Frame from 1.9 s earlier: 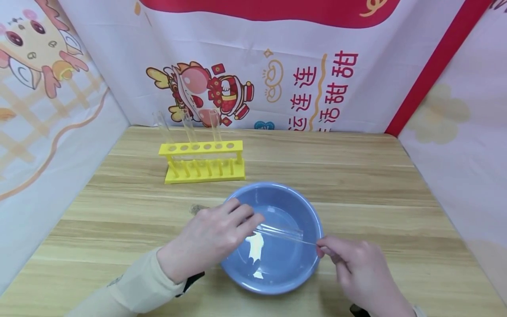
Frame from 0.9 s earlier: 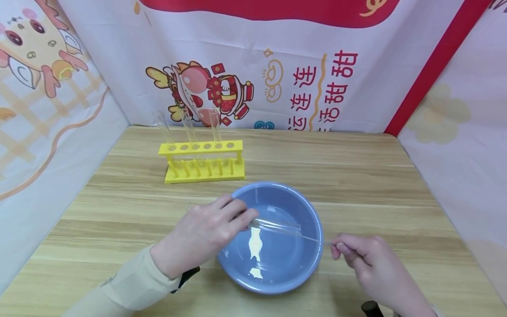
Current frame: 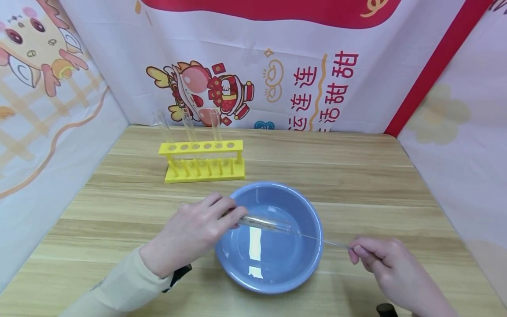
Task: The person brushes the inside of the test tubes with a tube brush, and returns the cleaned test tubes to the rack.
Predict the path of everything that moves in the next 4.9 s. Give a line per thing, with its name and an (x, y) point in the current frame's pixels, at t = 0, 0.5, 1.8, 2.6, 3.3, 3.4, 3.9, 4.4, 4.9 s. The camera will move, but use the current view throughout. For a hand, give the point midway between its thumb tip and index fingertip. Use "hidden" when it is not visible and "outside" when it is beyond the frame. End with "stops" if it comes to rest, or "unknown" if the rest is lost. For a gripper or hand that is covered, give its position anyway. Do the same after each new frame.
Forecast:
clear glass test tube: (238, 217) (234, 217) (230, 217) (228, 215) (253, 233) (251, 233) (250, 224) (242, 222) (231, 217)
wire-handled tube brush: (290, 230) (297, 232) (309, 236) (303, 232) (263, 238) (261, 237) (260, 228) (265, 229) (282, 230)
left hand: (237, 220) (233, 219) (225, 217) (224, 213) (249, 226) (249, 226) (248, 221) (237, 218) (229, 217)
right hand: (351, 256) (358, 257) (373, 263) (371, 254) (332, 252) (327, 251) (317, 245) (323, 254) (341, 258)

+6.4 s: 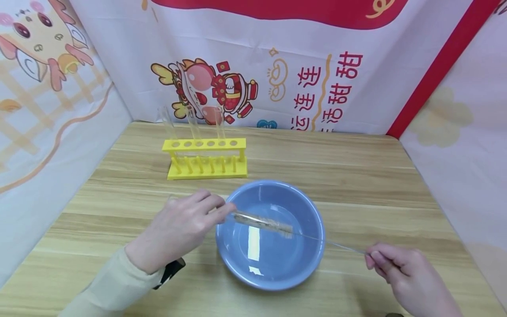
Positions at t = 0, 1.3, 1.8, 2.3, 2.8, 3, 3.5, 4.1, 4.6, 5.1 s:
clear glass test tube: (228, 214) (229, 216) (231, 217) (248, 235) (249, 230) (247, 229) (244, 229) (229, 219) (218, 214) (206, 211)
wire-handled tube brush: (304, 235) (302, 235) (299, 235) (270, 244) (258, 234) (256, 233) (255, 233) (274, 233) (286, 233) (300, 235)
left hand: (225, 212) (227, 216) (229, 217) (246, 234) (246, 230) (246, 231) (241, 227) (226, 217) (218, 215) (209, 212)
right hand: (365, 261) (376, 258) (379, 257) (331, 252) (319, 249) (317, 251) (318, 259) (338, 260) (346, 259) (355, 259)

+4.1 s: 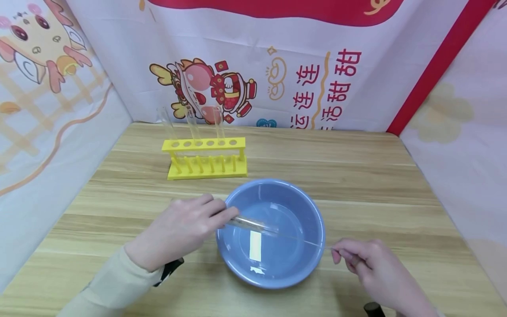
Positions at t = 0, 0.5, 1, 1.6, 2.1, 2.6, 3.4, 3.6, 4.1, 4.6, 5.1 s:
clear glass test tube: (229, 218) (218, 214) (206, 210) (189, 197) (192, 176) (211, 134) (231, 116) (233, 118) (235, 132) stops
wire-handled tube brush: (274, 232) (286, 232) (301, 234) (322, 230) (326, 229) (323, 232) (321, 233) (320, 235) (319, 236) (317, 236) (315, 235)
left hand: (226, 217) (218, 215) (209, 212) (193, 198) (196, 181) (220, 141) (232, 118) (232, 116) (232, 120) (230, 120) (227, 108)
right hand: (338, 258) (346, 257) (355, 257) (378, 252) (385, 251) (382, 252) (379, 251) (377, 251) (376, 252) (374, 252) (371, 251)

